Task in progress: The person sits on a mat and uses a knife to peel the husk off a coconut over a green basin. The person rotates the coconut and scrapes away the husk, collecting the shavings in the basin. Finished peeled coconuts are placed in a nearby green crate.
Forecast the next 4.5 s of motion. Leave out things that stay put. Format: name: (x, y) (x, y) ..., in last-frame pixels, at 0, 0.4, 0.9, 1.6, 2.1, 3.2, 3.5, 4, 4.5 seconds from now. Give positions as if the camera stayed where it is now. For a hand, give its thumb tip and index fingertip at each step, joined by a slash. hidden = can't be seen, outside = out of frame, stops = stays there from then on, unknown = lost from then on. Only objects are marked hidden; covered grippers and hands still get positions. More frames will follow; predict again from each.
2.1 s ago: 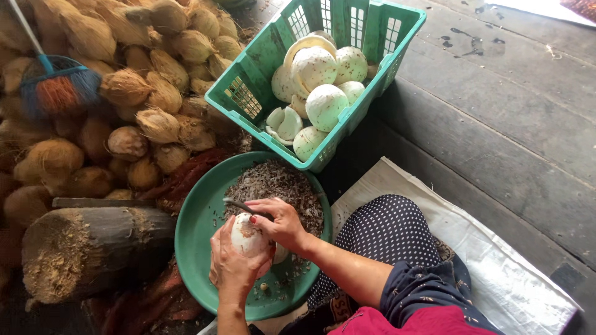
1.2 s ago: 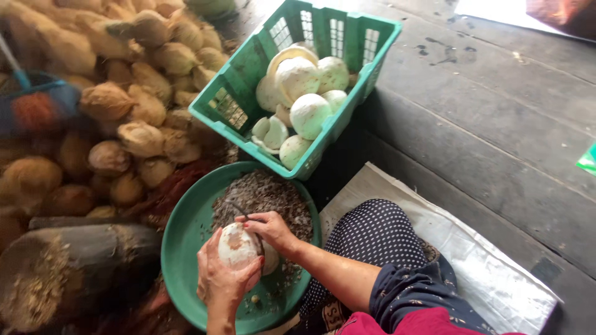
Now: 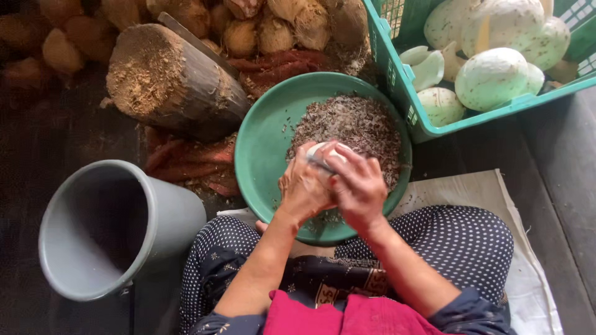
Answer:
white peeled coconut: (328, 158) (331, 163) (329, 167) (334, 160) (331, 168) (326, 175) (323, 177) (323, 172) (321, 171)
dark-handled peeling knife: (323, 165) hidden hidden (323, 152) hidden hidden (347, 155) (343, 150) (339, 144)
left hand: (354, 187)/(324, 138) (339, 176)/(332, 146) (348, 194)/(334, 147) (339, 191)/(331, 157) (345, 205)/(331, 148) (342, 209)/(334, 152) (330, 181)/(308, 149) (336, 205)/(317, 145) (338, 205)/(320, 144)
right hand: (333, 174)/(329, 159) (336, 164)/(333, 159) (353, 148)/(365, 136) (338, 162)/(333, 149) (358, 155)/(368, 143) (343, 153)/(356, 140) (350, 153)/(343, 152) (335, 170)/(333, 175) (345, 145)/(349, 140)

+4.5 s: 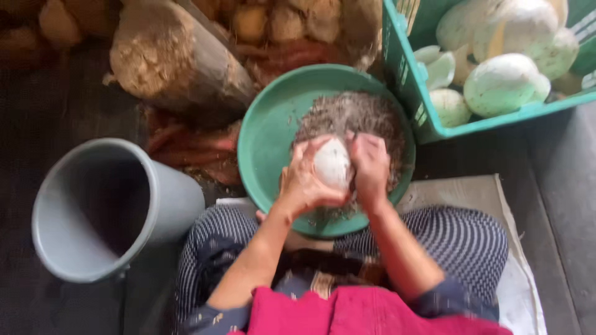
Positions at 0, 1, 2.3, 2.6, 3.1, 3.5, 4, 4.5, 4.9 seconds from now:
white peeled coconut: (331, 165) (336, 165) (339, 164) (332, 161) (343, 166) (349, 162) (348, 158) (353, 164) (355, 163)
dark-handled peeling knife: (349, 140) (348, 122) (356, 131) (353, 127) (349, 120) (370, 128) (332, 144) (368, 134) (375, 128)
left hand: (346, 200)/(331, 138) (347, 200)/(333, 138) (350, 190)/(345, 134) (347, 193)/(339, 144) (349, 194)/(342, 136) (361, 199)/(355, 136) (353, 196)/(343, 145) (362, 197)/(353, 142) (360, 195)/(355, 138)
right hand: (356, 140)/(359, 136) (348, 134)/(347, 130) (358, 138)/(354, 141) (343, 143)/(340, 138) (350, 130)/(350, 129) (371, 136)/(357, 132) (340, 157)/(339, 149) (367, 136)/(362, 136) (371, 143)/(363, 138)

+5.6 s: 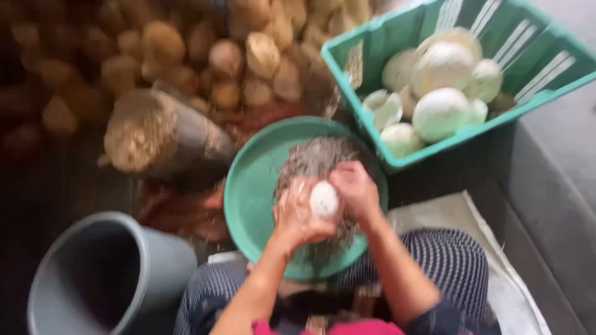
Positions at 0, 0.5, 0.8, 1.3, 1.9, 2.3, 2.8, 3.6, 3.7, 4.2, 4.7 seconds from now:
dark-handled peeling knife: (339, 172) (341, 174) (341, 175) (346, 188) (341, 177) (340, 178) stops
left hand: (333, 231)/(318, 183) (337, 223)/(317, 179) (332, 225)/(313, 177) (329, 225)/(306, 176) (324, 218)/(301, 177) (323, 218)/(301, 178) (329, 216)/(301, 177) (328, 217)/(300, 177) (328, 217)/(300, 177) (328, 216)/(300, 177) (323, 216)/(301, 179)
right hand: (329, 178)/(338, 165) (335, 197)/(328, 190) (340, 182)/(332, 181) (345, 181)/(334, 177) (341, 181)/(340, 188) (340, 182)/(340, 188) (338, 180)/(335, 184) (337, 179)/(333, 182) (337, 180)/(333, 183) (337, 180)/(334, 180) (340, 184)/(335, 180)

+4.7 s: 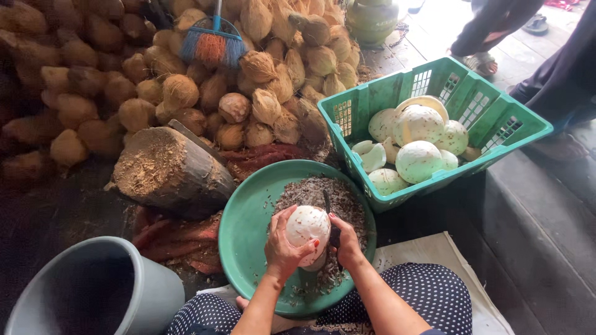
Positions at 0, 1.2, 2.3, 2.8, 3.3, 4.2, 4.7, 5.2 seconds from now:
dark-handled peeling knife: (330, 215) (329, 215) (356, 259) (352, 260) (351, 259) (349, 259) stops
left hand: (315, 243)/(296, 208) (314, 244)/(295, 208) (287, 265)/(265, 223) unknown
right hand: (331, 217)/(326, 214) (329, 217)/(327, 220) (358, 246)/(340, 249) (355, 244)/(339, 248) (353, 241)/(337, 245) stops

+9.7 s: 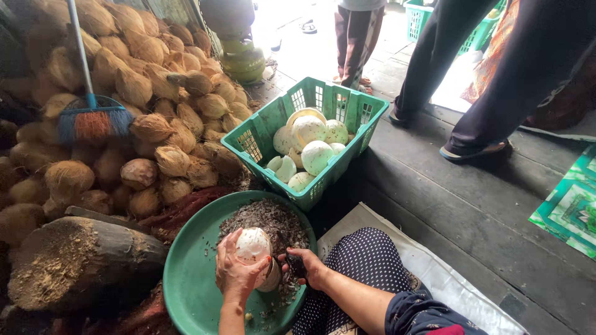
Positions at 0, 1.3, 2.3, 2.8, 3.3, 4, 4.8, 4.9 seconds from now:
dark-handled peeling knife: (293, 262) (293, 264) (293, 266) (293, 266) (279, 238) (276, 247) (295, 262) (296, 262)
right hand: (288, 248)/(278, 258) (286, 249)/(278, 260) (286, 251)/(278, 260) (285, 251)/(278, 260) (277, 237)/(270, 230) (271, 243)/(269, 238) (285, 245)/(282, 253) (285, 246)/(282, 252)

